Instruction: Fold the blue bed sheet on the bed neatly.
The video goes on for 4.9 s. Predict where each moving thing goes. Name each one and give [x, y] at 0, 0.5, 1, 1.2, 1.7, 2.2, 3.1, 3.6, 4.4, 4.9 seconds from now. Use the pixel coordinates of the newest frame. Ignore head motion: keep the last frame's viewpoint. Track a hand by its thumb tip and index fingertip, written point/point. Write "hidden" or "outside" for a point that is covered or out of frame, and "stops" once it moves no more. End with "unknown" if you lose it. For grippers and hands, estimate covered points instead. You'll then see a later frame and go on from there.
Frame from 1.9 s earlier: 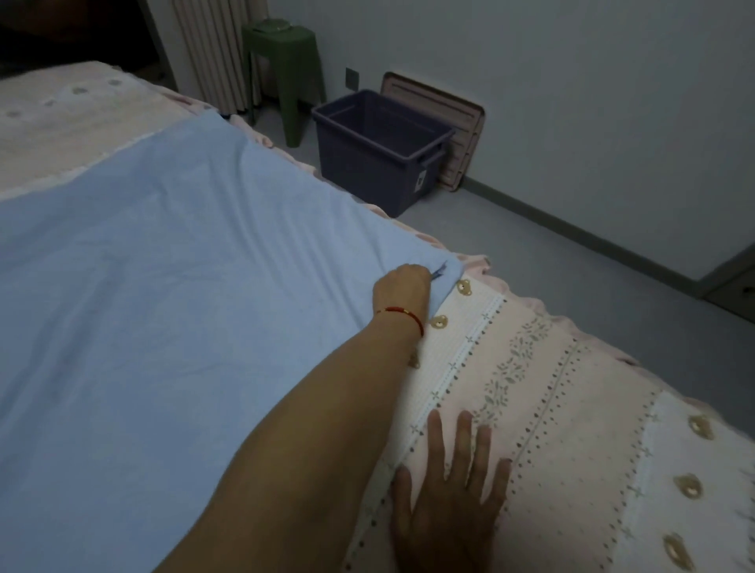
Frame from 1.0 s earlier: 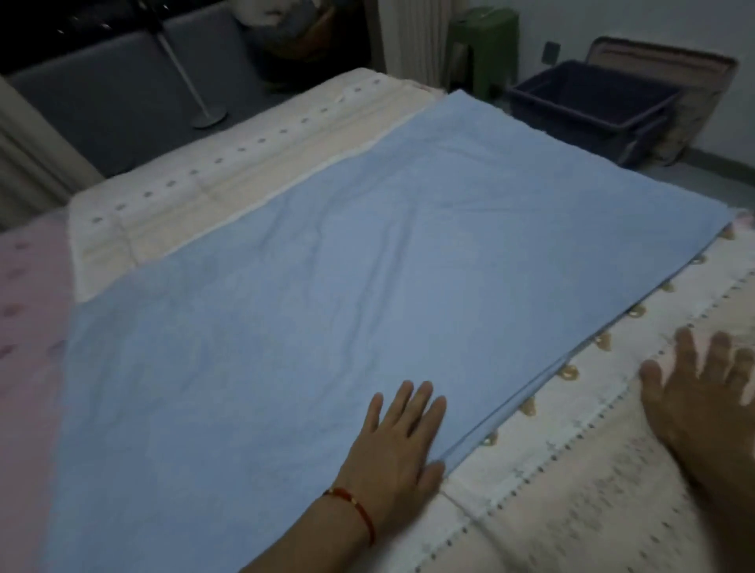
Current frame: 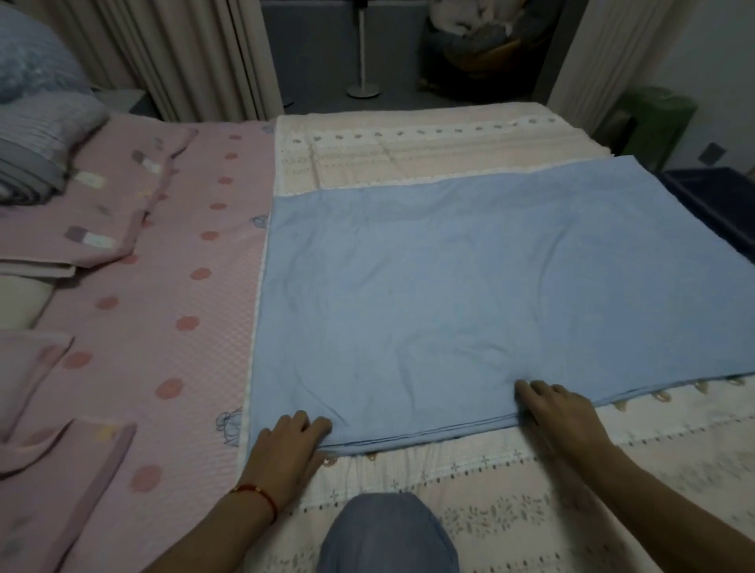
light blue bed sheet: [478, 295] [484, 298] [476, 278] [468, 269] [416, 273] [405, 273] [401, 276] [430, 277] [477, 230] [477, 230]
left hand: [324, 465]/[325, 440] [269, 489]/[292, 451] [263, 391]/[261, 390] [258, 322]/[262, 319] [277, 250]/[277, 253] [271, 199]/[272, 206] [276, 213]/[277, 215] [277, 214]/[276, 216] [305, 352]/[292, 329] [302, 343]/[291, 321]
right hand: [549, 441]/[538, 407] [546, 438]/[542, 417] [520, 403]/[512, 383] [508, 324]/[508, 321] [414, 238]/[427, 248] [382, 178]/[409, 181] [386, 226]/[401, 221] [405, 283]/[430, 272] [396, 272]/[418, 251] outside/[465, 564]

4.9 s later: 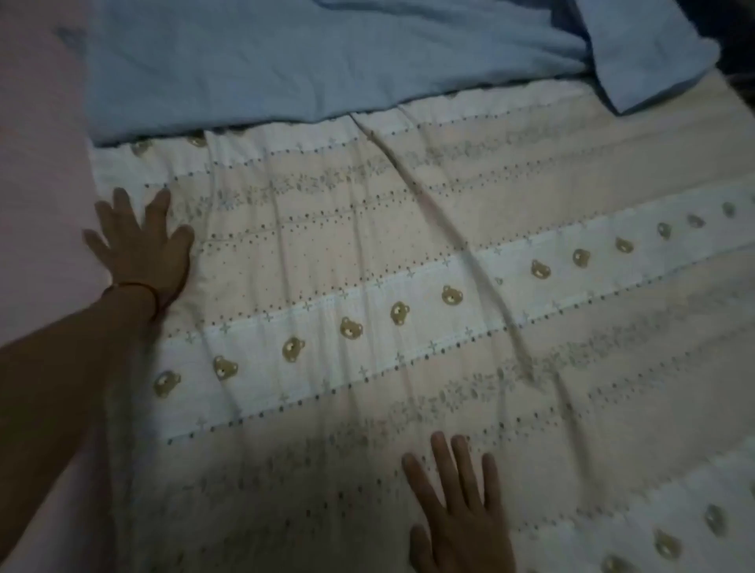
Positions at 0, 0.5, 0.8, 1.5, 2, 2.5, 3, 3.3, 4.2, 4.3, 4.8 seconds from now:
light blue bed sheet: [389, 53] [389, 53] [389, 53] [389, 53] [389, 53] [389, 53] [389, 53] [389, 53] [492, 20] [483, 35] [459, 69]
left hand: [180, 231]/[157, 200] outside outside unknown
right hand: [404, 524]/[411, 454] outside/[439, 504] unknown

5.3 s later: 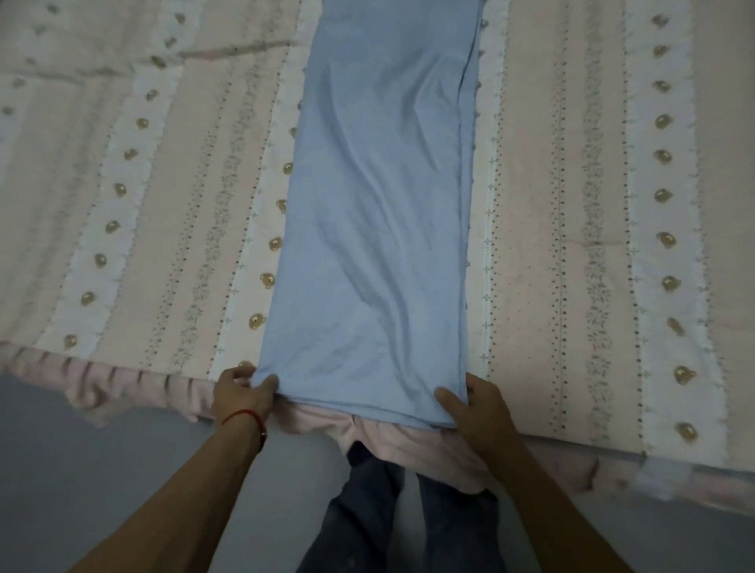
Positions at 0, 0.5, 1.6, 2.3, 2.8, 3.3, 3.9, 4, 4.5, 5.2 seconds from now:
light blue bed sheet: [377, 213] [375, 198] [384, 143] [381, 189] [377, 205] [372, 232] [366, 213] [373, 187] [384, 194] [385, 196]
left hand: [280, 376]/[258, 373] [258, 386]/[241, 374] [381, 185]/[369, 154] [350, 273]/[351, 243] [291, 353]/[273, 357] [248, 444]/[239, 449] [187, 405]/[197, 413] [197, 329]/[219, 339] [294, 255]/[277, 262] [286, 270]/[272, 275]
right hand: [438, 389]/[437, 377] [429, 401]/[434, 406] [458, 109]/[461, 129] [436, 247]/[446, 263] [430, 361]/[462, 367] [429, 455]/[433, 463] [460, 425]/[458, 410] [469, 368]/[462, 363] [448, 261]/[458, 274] [450, 272]/[453, 283]

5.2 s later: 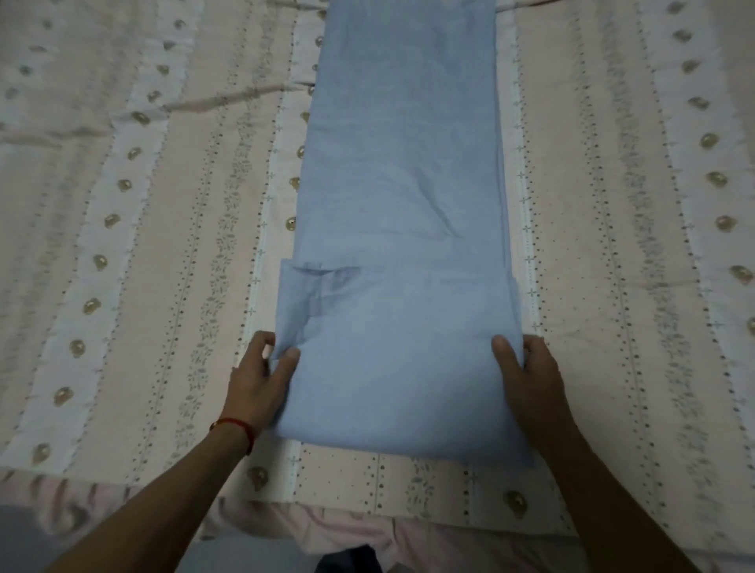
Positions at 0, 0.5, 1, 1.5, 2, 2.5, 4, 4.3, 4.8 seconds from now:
light blue bed sheet: [401, 242] [397, 242] [396, 249] [381, 358] [384, 224] [401, 229] [387, 450] [369, 458] [401, 311]
left hand: [299, 348]/[283, 353] [283, 394]/[271, 418] [278, 416]/[261, 425] [218, 560]/[174, 555] [209, 281]/[206, 230] [317, 218]/[315, 198] [232, 572]/[233, 530] [162, 526]/[198, 536] [293, 257]/[296, 267]
right hand: [498, 336]/[501, 347] [491, 420]/[500, 425] [497, 446]/[519, 483] outside [582, 269]/[589, 232] [473, 239]/[487, 202] outside outside/[584, 564] [522, 223]/[504, 244]

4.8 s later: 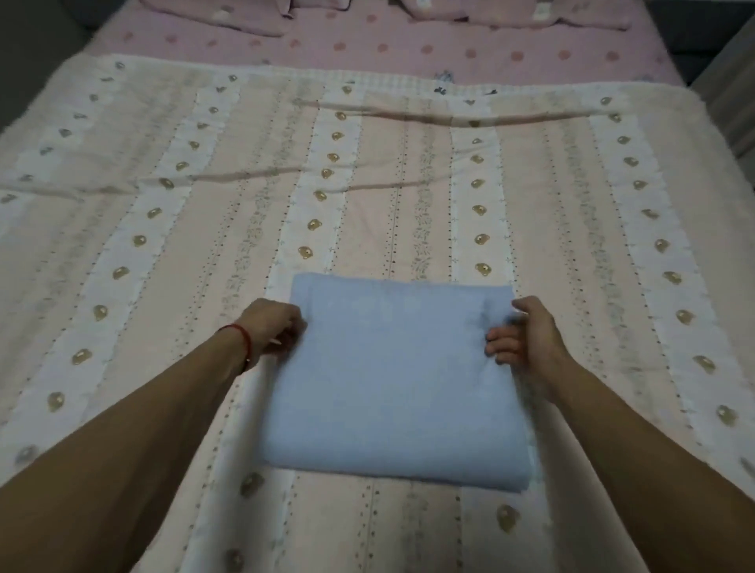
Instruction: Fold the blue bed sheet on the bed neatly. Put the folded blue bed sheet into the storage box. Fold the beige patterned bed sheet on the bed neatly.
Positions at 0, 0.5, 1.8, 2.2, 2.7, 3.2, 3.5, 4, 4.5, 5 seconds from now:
light blue bed sheet: [399, 380] [390, 378] hidden hidden outside outside outside outside hidden hidden
left hand: [300, 321]/[301, 331] [322, 315]/[308, 337] unknown
right hand: [510, 306]/[494, 323] [455, 353]/[497, 365] unknown

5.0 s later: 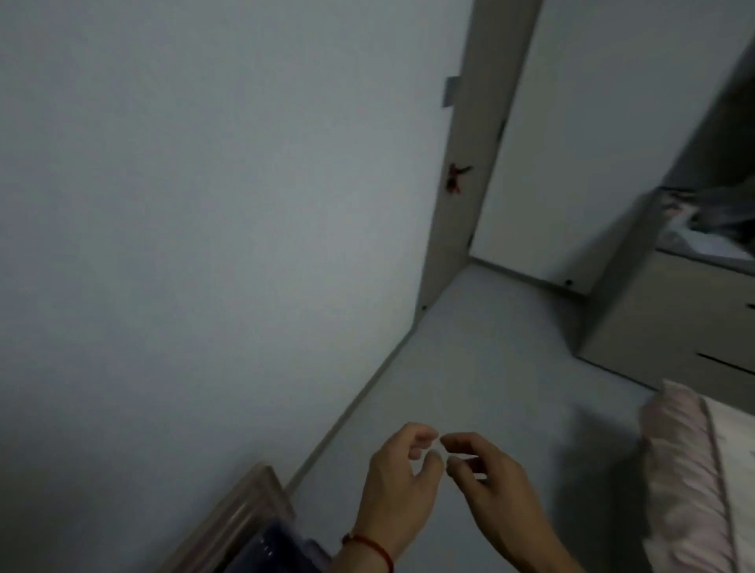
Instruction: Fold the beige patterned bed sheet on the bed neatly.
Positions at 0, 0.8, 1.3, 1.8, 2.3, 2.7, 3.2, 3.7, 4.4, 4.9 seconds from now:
beige patterned bed sheet: [737, 484] [737, 484] [737, 484] [737, 484] [737, 484] [737, 484] [737, 484] [737, 484] [737, 484] outside
left hand: [436, 453]/[441, 439] outside outside outside outside outside outside outside outside outside
right hand: [450, 459]/[438, 443] outside outside outside outside outside outside outside outside outside

